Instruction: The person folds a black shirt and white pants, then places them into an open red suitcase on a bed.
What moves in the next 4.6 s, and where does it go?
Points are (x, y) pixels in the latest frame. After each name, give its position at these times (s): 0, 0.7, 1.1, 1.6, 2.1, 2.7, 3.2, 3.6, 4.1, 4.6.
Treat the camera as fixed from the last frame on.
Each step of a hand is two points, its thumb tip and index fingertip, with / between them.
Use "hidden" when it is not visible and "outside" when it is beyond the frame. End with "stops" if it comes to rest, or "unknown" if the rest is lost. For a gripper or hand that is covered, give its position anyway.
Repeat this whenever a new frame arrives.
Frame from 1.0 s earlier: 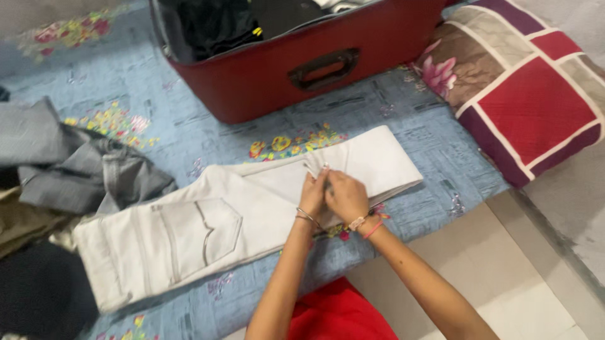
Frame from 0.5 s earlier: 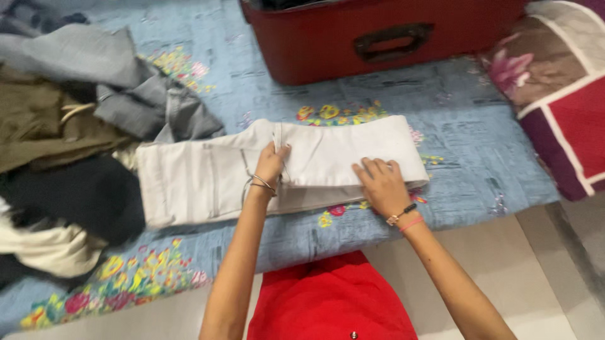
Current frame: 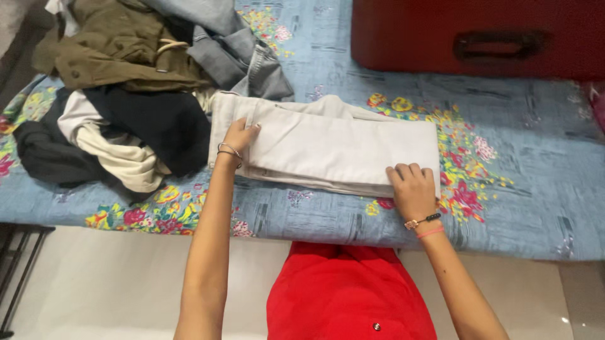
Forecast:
white pants: (326, 146) (316, 150) (318, 147) (396, 133) (411, 142) (407, 137) (406, 137) (386, 132) (356, 124) (349, 124)
left hand: (258, 127)/(257, 126) (220, 124)/(211, 130) (224, 123)/(226, 139) (286, 107)/(287, 120) (334, 123)/(327, 98) (343, 131)/(328, 99) (353, 137)/(342, 105) (398, 160)/(404, 138) (309, 137)/(310, 130) (316, 112)/(305, 92)
right hand: (397, 181)/(389, 169) (405, 158)/(422, 146) (405, 158)/(407, 153) (503, 140)/(504, 128) (442, 148)/(456, 122) (420, 146)/(431, 126) (495, 165)/(513, 164) (442, 124)/(454, 103) (313, 135)/(319, 111) (325, 142)/(319, 134)

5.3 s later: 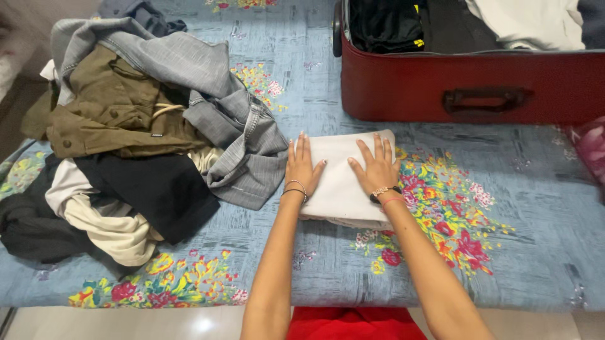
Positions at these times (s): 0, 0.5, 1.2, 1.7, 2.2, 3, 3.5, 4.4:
white pants: (345, 179) (347, 175) (365, 138) (349, 179) (347, 180) (348, 184) (348, 188) outside
left hand: (325, 161)/(304, 135) (319, 163)/(296, 173) (347, 140)/(335, 122) (354, 229)/(359, 208) (335, 229)/(334, 205) (326, 212)/(314, 201) (322, 205)/(305, 202) outside
right hand: (349, 162)/(358, 141) (359, 190)/(370, 161) (384, 184)/(393, 159) (401, 204)/(389, 200) (392, 210)/(402, 187) (405, 191)/(408, 190) (386, 196)/(379, 207) outside

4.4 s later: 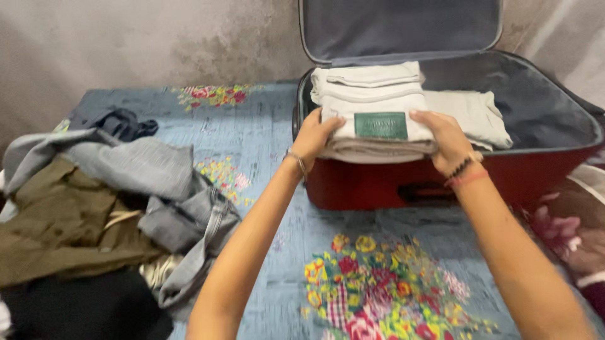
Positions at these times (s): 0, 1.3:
white pants: (373, 111) (345, 117)
left hand: (341, 120)/(339, 110) (339, 146)/(326, 126)
right hand: (417, 113)/(407, 112) (364, 151)/(360, 123)

